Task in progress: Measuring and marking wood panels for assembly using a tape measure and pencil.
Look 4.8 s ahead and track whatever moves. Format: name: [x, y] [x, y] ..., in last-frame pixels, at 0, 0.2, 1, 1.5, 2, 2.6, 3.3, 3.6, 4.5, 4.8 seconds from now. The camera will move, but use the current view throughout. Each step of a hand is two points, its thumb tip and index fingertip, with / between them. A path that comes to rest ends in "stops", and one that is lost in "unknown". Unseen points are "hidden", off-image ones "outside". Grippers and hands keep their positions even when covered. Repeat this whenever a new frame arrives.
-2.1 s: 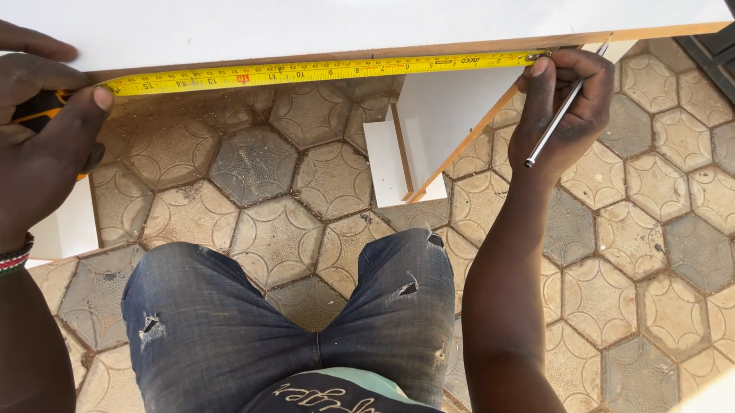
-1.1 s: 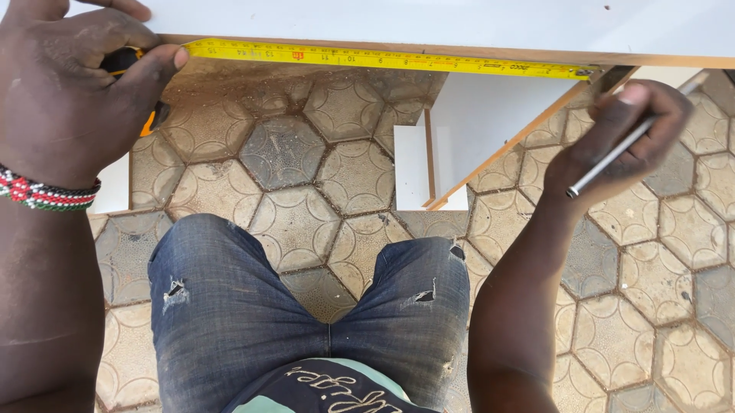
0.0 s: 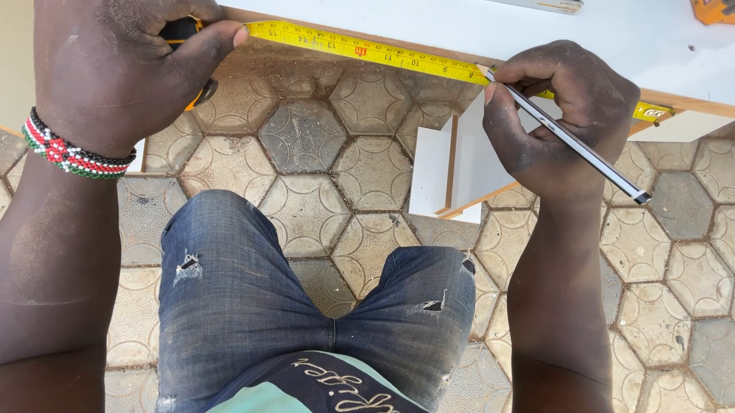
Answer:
orange and black tape measure: [184, 48] [186, 51] [188, 49] [188, 49] [190, 53] [187, 62] [196, 67] [195, 62] [295, 70] [386, 35]
black and white striped pencil: [565, 135] [566, 134] [567, 136] [564, 136] [558, 137] [571, 129] [620, 81] [629, 85] outside outside
left hand: [244, 22]/[216, 21] [245, 26]/[221, 21] [245, 25]/[221, 21] [247, 24]/[222, 21] [252, 38]/[219, 34] [248, 48]/[217, 46] [253, 52]/[220, 53] [253, 51]/[213, 58] [401, 18]/[361, 22] [493, 18]/[441, 26]
right hand: [496, 82]/[499, 81] [496, 83]/[497, 81] [495, 81]/[502, 83] [496, 81]/[504, 82] [494, 81]/[502, 83] [499, 77]/[510, 77] [507, 56]/[518, 61] [505, 61]/[519, 63] outside outside

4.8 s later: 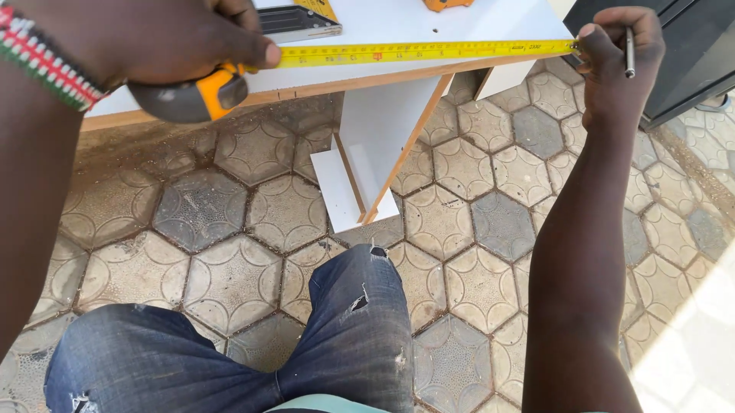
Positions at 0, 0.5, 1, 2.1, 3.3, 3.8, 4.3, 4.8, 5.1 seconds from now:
orange and black tape measure: [193, 94] [149, 115] [109, 133] [119, 180] [150, 194] [148, 194] [145, 195] [159, 209] [167, 186]
black and white striped pencil: [629, 52] [598, 34] [515, 12] [347, 35] [346, 28] [345, 28] [344, 27] [343, 35] [419, 38]
right hand: [589, 33]/[597, 23] [565, 10]/[568, 11] [551, 13]/outside [287, 73]/[290, 75] [281, 68]/[267, 66] [281, 68]/[268, 68] [281, 69]/[269, 68] [282, 75]/[268, 74] [320, 75]/[308, 83]

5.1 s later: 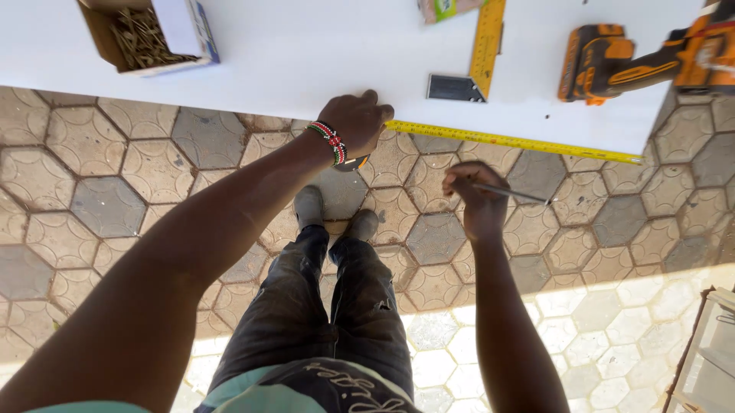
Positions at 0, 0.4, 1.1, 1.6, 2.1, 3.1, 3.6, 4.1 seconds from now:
orange and black tape measure: [351, 161] [374, 188] outside outside outside outside outside outside
black and white striped pencil: [505, 192] [612, 304] outside [473, 108] [459, 126] outside outside outside
yellow try square with black handle: [485, 52] [485, 52] [485, 52] [475, 39] [466, 60] [479, 54] stops
left hand: [378, 126]/[388, 117] [427, 179]/[427, 182] outside outside outside outside outside outside
right hand: [452, 173]/[445, 172] [608, 261]/[575, 246] outside [462, 86]/[475, 56] [450, 105]/[462, 78] outside outside outside

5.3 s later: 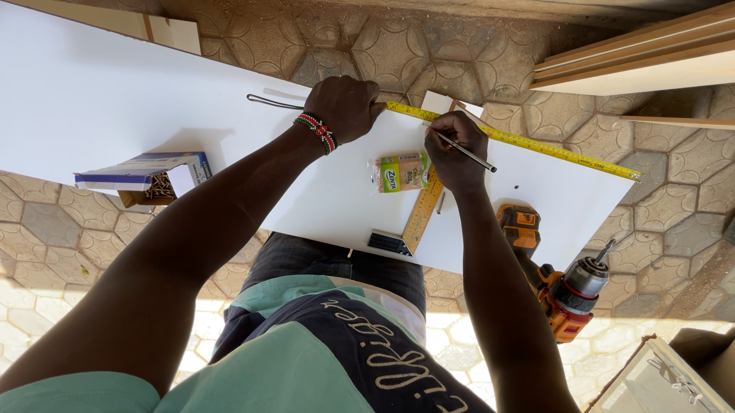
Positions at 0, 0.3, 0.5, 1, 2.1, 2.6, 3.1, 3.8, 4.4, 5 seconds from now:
orange and black tape measure: [353, 110] [353, 111] [354, 110] [326, 134] [249, 166] stops
black and white striped pencil: [463, 149] [465, 145] [466, 144] [471, 198] [520, 353] [721, 390] outside outside [721, 304] [600, 209]
white laminated wood panel: [660, 73] [660, 73] [660, 73] [660, 73] [660, 73] [660, 73] [660, 73] [672, 67] [606, 122] [610, 136]
left hand: [382, 105]/[366, 102] [383, 105]/[368, 100] [380, 105]/[367, 108] [376, 133]/[363, 114] [357, 203]/[343, 192] outside outside outside outside [594, 183]/[582, 168]
right hand: [431, 130]/[434, 130] [431, 127]/[435, 129] [434, 129]/[434, 127] [430, 171]/[434, 171] [489, 357]/[488, 347] [609, 359]/[585, 344] outside outside [675, 160]/[671, 139] [693, 194]/[676, 172]

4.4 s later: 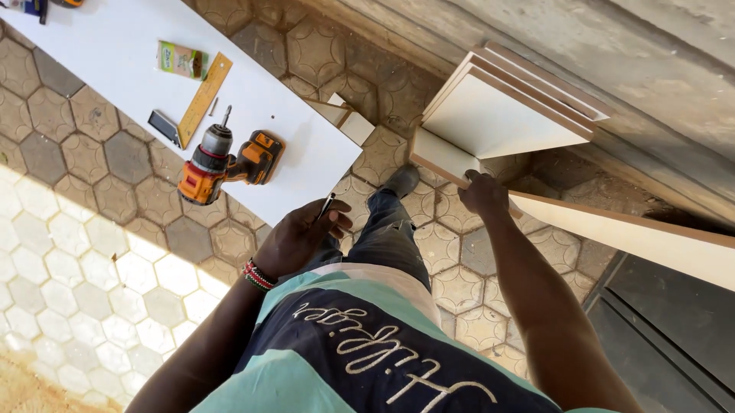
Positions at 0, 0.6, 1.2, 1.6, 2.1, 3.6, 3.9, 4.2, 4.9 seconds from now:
black and white striped pencil: [324, 209] [315, 140] [310, 95] [315, 96] outside outside outside outside [29, 188]
white laminated wood panel: [454, 166] [447, 174] [448, 172] [451, 174] [441, 187] [260, 234] [261, 219] [276, 225] [308, 219]
left hand: [334, 211]/[351, 211] [334, 131]/[333, 118] [298, 95]/[290, 94] [305, 99]/[296, 100] [162, 20]/[184, 18] [3, 190]/[13, 187] outside/[5, 166] outside [38, 194]/[50, 193]
right hand: [456, 187]/[464, 174] [452, 213]/[453, 197] [453, 208]/[458, 195] [458, 204]/[461, 186] [438, 217]/[444, 206] [196, 268]/[214, 278] [208, 251]/[227, 266] [223, 254]/[241, 281] [249, 236]/[259, 242]

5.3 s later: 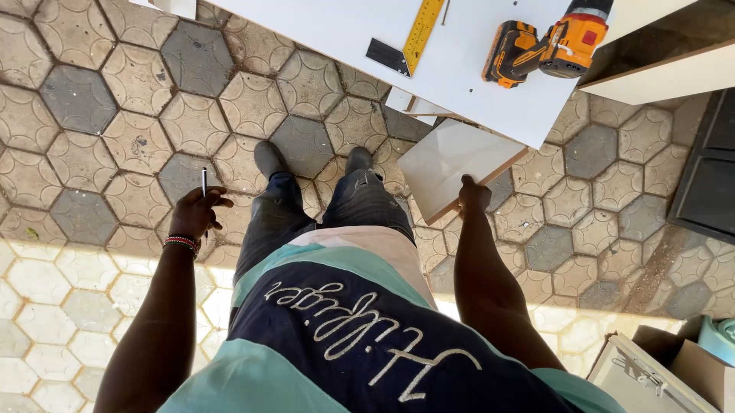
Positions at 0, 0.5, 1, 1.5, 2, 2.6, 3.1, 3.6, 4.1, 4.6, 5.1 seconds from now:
black and white striped pencil: [204, 186] [214, 198] [207, 194] [195, 177] [206, 199] [194, 191] [197, 173] [194, 125] [320, 172] [368, 189] [382, 230]
white laminated wood panel: [457, 166] [447, 156] [442, 158] [428, 152] [425, 149] [439, 152] [452, 174] [549, 184] [623, 102] [641, 6] outside
left hand: [218, 192]/[224, 190] [227, 204]/[232, 203] [221, 200]/[227, 198] [208, 186]/[215, 184] [221, 206]/[227, 204] [207, 196]/[214, 194] [212, 179]/[218, 178] [211, 133]/[217, 133] [332, 175]/[332, 175] [382, 193]/[376, 196] [396, 230]/[389, 233]
right hand: [458, 172]/[472, 187] [451, 151]/[463, 158] [446, 165]/[452, 170] [433, 146]/[440, 148] [420, 139]/[442, 149] [439, 158]/[457, 170] [472, 183]/[484, 200] [576, 188]/[581, 209] [652, 107]/[647, 131] outside/[679, 3] outside

